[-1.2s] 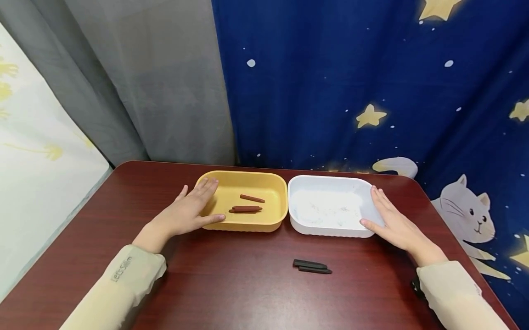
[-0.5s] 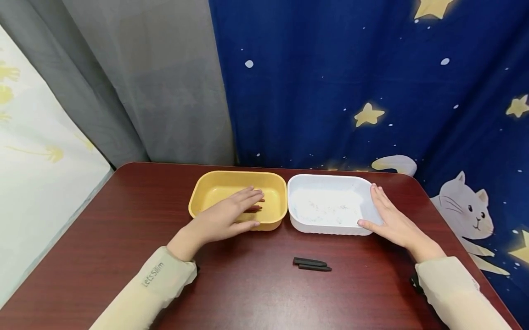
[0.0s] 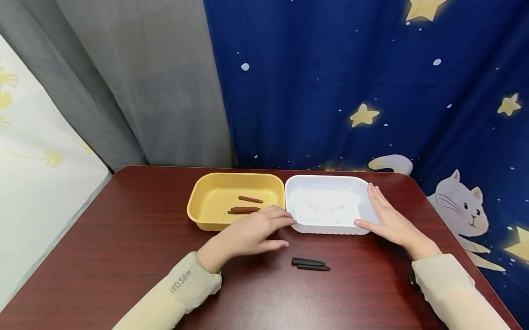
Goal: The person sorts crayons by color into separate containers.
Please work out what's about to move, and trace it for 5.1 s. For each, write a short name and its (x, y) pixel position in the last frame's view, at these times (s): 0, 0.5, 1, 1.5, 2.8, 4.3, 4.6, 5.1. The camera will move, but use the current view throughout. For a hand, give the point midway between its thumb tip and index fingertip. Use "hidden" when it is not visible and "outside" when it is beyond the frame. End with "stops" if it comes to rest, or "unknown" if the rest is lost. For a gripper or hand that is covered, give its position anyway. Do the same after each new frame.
black crayon: (308, 260) (308, 260) (308, 260) (311, 261) (327, 221) stops
left hand: (288, 233) (301, 253) (298, 262) (296, 263) (313, 222) (316, 207) (316, 207) (311, 227)

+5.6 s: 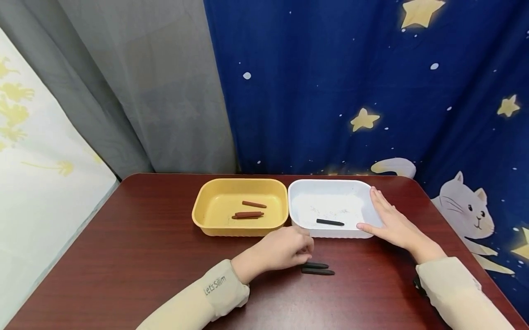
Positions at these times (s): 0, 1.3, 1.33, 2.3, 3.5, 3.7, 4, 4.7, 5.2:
black crayon: (314, 265) (316, 267) (316, 267) (323, 240) (326, 213) stops
left hand: (305, 256) (299, 267) (300, 267) (308, 240) (314, 215) (312, 216) (312, 215) (318, 215) (321, 228)

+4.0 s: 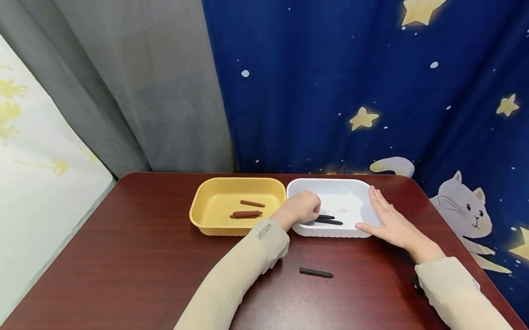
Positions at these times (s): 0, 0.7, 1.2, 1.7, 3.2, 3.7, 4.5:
black crayon: (316, 272) (316, 272) (316, 272) (316, 272) (321, 274) (320, 263) (321, 219)
left hand: (310, 215) (317, 215) (319, 228) (323, 250) (309, 276) (309, 266) (313, 223)

